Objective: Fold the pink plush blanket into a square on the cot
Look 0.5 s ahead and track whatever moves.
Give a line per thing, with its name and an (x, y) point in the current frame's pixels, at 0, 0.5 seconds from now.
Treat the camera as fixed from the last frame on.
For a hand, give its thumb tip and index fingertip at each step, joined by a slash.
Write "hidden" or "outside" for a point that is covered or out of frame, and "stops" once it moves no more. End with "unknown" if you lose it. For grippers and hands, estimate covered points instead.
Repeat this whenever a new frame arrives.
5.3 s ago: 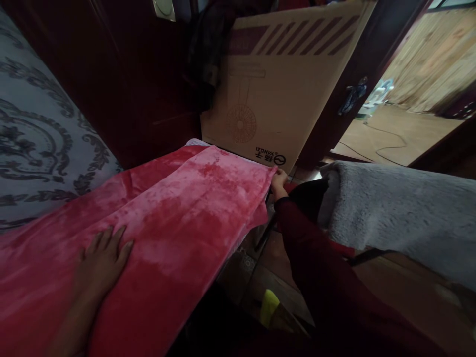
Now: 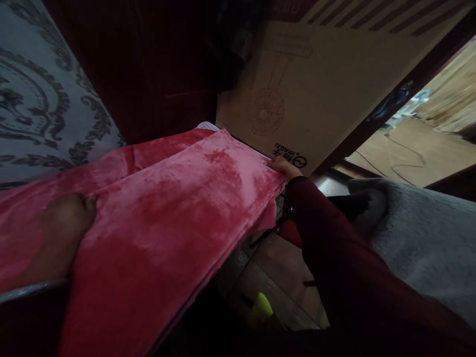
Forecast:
pink plush blanket: (115, 243) (79, 270)
left hand: (97, 193)/(82, 207) (135, 224)/(129, 204)
right hand: (264, 164)/(269, 165) (250, 168)/(252, 157)

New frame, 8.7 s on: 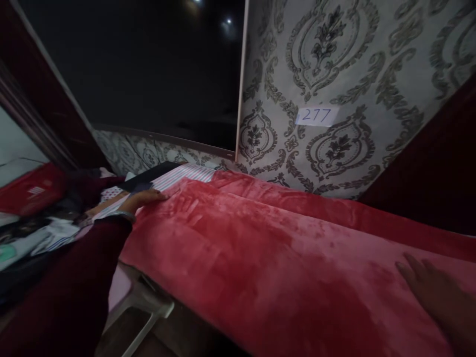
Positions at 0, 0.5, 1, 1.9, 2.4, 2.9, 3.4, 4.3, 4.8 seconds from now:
pink plush blanket: hidden hidden (388, 336) (375, 319) (381, 319) (410, 347) (386, 323) (372, 310) (360, 313)

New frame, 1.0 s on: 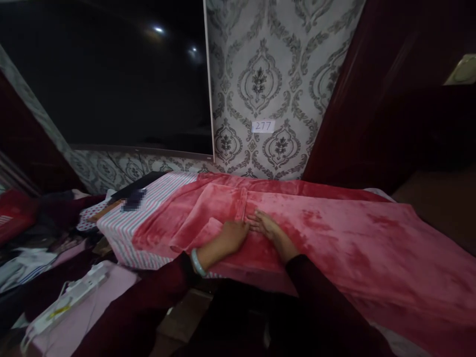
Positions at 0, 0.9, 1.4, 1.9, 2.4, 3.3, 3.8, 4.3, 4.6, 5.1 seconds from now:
pink plush blanket: (305, 238) (296, 229) (305, 234) (311, 237) (311, 239) (307, 237) (298, 238) (311, 234) (317, 236) (318, 237)
left hand: (242, 231)/(247, 228) (218, 254)/(227, 246) (242, 262)/(253, 253) (251, 242)/(254, 244) (226, 193)/(225, 189) (222, 186)/(220, 187) (223, 186)/(219, 185) (213, 216)/(207, 201) (212, 217)/(207, 202) (212, 223)/(203, 209)

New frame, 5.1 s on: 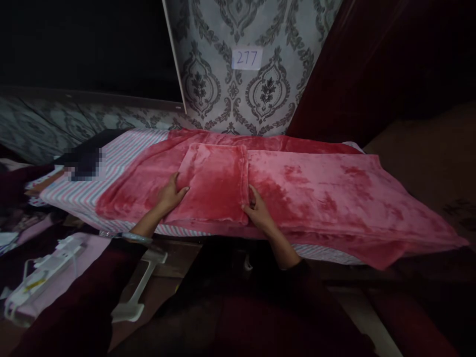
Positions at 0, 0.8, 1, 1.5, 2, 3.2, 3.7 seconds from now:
pink plush blanket: (294, 191) (291, 192) (291, 192) (284, 190) (281, 195) stops
left hand: (188, 188)/(176, 174) (184, 193)/(171, 178) (182, 193)/(172, 179) (183, 172)/(172, 162) (197, 146)/(189, 143) (210, 158)/(208, 150) (211, 159)/(209, 151)
right hand: (238, 205)/(246, 183) (236, 199)/(238, 180) (219, 201)/(226, 181) (224, 187)/(226, 172) (218, 157)/(221, 148) (224, 156)/(230, 150) (223, 158)/(229, 152)

